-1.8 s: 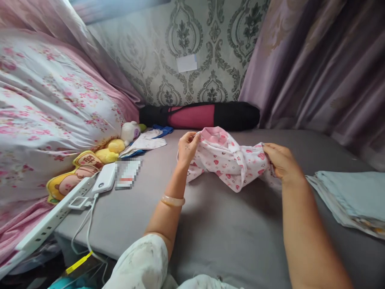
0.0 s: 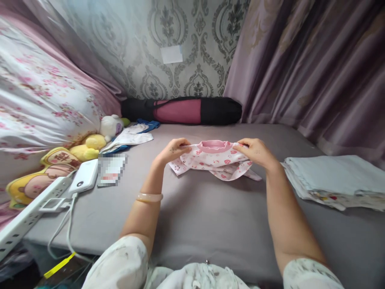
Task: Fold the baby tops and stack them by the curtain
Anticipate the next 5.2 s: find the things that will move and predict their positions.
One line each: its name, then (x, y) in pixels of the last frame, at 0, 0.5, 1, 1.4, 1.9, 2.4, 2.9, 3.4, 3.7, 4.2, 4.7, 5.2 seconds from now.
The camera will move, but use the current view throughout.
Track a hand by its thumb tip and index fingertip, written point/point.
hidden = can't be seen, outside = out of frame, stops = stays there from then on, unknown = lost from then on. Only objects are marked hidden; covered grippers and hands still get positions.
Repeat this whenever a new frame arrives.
pink heart-print baby top: (214, 159) (212, 134) (205, 134) (208, 121) (210, 130) (210, 130) (205, 178) (205, 184) (203, 180) (201, 172) stops
left hand: (193, 149)/(191, 150) (178, 112)/(177, 115) (170, 83)/(169, 86) (175, 82)/(174, 85) (178, 89)/(180, 91) (155, 85)/(160, 82) (168, 111)/(170, 112) (183, 143)/(184, 145) (183, 141)/(184, 143) (185, 137)/(184, 138) (194, 139)/(193, 141) (191, 141)/(190, 137)
right hand: (234, 146)/(234, 148) (256, 110)/(252, 111) (250, 87)/(248, 93) (247, 89)/(244, 94) (248, 85)/(247, 92) (270, 86)/(263, 87) (244, 114)/(245, 117) (224, 145)/(224, 146) (221, 144)/(221, 145) (219, 140)/(220, 141) (211, 140)/(211, 140) (219, 139)/(219, 136)

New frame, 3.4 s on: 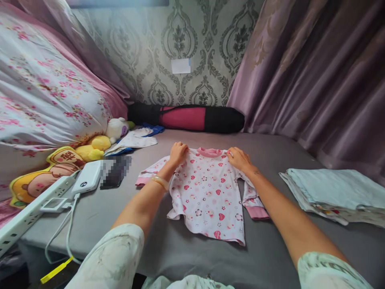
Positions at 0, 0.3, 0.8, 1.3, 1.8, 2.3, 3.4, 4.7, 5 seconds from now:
pink heart-print baby top: (208, 191) (206, 187) (203, 177) (203, 179) (203, 177) (204, 174) (204, 174) (200, 174) (200, 174)
left hand: (187, 149)/(188, 151) (187, 147)/(188, 149) (189, 143)/(188, 144) (198, 146)/(196, 147) (195, 147)/(194, 144) (159, 164)/(158, 163) (174, 170)/(174, 169) (236, 161)/(232, 153) (237, 162)/(231, 154)
right hand: (228, 153)/(227, 154) (225, 152)/(224, 153) (222, 148)/(223, 149) (214, 147)/(214, 148) (222, 147)/(222, 144) (254, 170)/(252, 169) (254, 182)/(259, 187) (281, 163)/(274, 162) (275, 164)/(273, 165)

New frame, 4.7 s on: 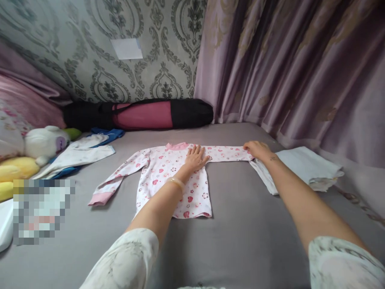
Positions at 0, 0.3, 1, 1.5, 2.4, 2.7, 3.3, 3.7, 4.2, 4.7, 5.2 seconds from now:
left hand: (209, 157)/(204, 148) (210, 157)/(204, 149) (206, 157)/(204, 148) (211, 159)/(204, 149) (150, 178)/(153, 170) (111, 189)/(111, 182) (103, 187)/(102, 187) (78, 165)/(83, 164) (84, 153)/(73, 151) (82, 154)/(76, 152) (83, 163)/(79, 156)
right hand: (250, 150)/(244, 150) (245, 152)/(243, 153) (203, 152)/(205, 148) (226, 152)/(231, 149) (178, 155)/(181, 147) (179, 153)/(180, 146) (153, 155)/(150, 151) (147, 157)/(151, 151) (145, 159)/(151, 150) (145, 159)/(150, 150) (143, 161)/(150, 150)

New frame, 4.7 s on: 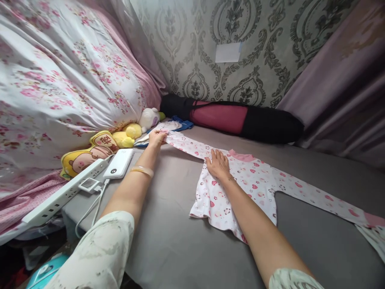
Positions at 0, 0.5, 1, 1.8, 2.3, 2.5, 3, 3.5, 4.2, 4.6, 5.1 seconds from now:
left hand: (168, 135)/(165, 132) (164, 141)/(163, 136) (209, 153)/(209, 148) (184, 146)/(182, 142) (224, 160)/(230, 157) (234, 162)/(236, 157) (231, 164)/(232, 154) (198, 181)/(195, 179) (201, 208)/(194, 211) (198, 208)/(192, 211) (199, 198)/(197, 188)
right hand: (207, 157)/(213, 150) (206, 158)/(212, 150) (208, 159)/(212, 150) (205, 158)/(212, 151) (239, 165)/(240, 157) (246, 165)/(249, 158) (249, 165)/(251, 157) (280, 214)/(275, 217) (270, 255)/(269, 242) (277, 256)/(269, 245) (275, 251)/(268, 242)

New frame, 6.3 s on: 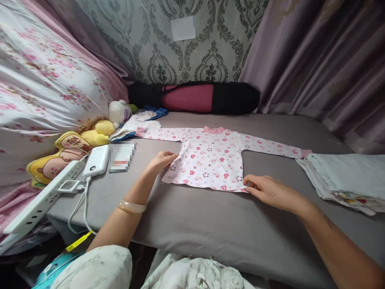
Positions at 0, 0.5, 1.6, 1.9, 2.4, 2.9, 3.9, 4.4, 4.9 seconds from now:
left hand: (181, 157)/(177, 158) (180, 155)/(179, 152) (184, 142)/(184, 141) (182, 143)/(180, 142) (207, 152)/(205, 145) (197, 149)/(197, 144) (196, 172)/(194, 176) (201, 182)/(201, 165) (203, 179)/(202, 169)
right hand: (248, 188)/(248, 194) (248, 195)/(243, 201) (244, 150)/(245, 149) (249, 152)/(246, 149) (215, 152)/(217, 145) (227, 152)/(230, 144) (234, 176)/(229, 179) (212, 181)/(208, 167) (219, 207)/(207, 207)

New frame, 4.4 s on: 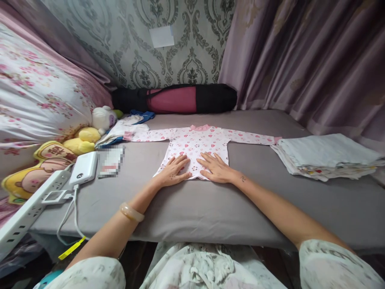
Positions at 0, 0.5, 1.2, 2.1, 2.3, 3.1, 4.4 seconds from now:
pink heart-print baby top: (197, 151) (197, 151) (197, 151) (197, 151) (197, 151) (201, 153) (205, 149)
left hand: (191, 174)/(190, 160) (192, 171)/(191, 163) (200, 144)/(197, 137) (196, 133)/(193, 128) (196, 133)/(193, 128) (195, 133)/(193, 128) (223, 127)/(225, 128)
right hand: (201, 172)/(197, 160) (207, 191)/(198, 194) (204, 141)/(205, 136) (209, 131)/(210, 127) (235, 124)/(233, 123) (264, 135)/(263, 135) (268, 123)/(272, 124)

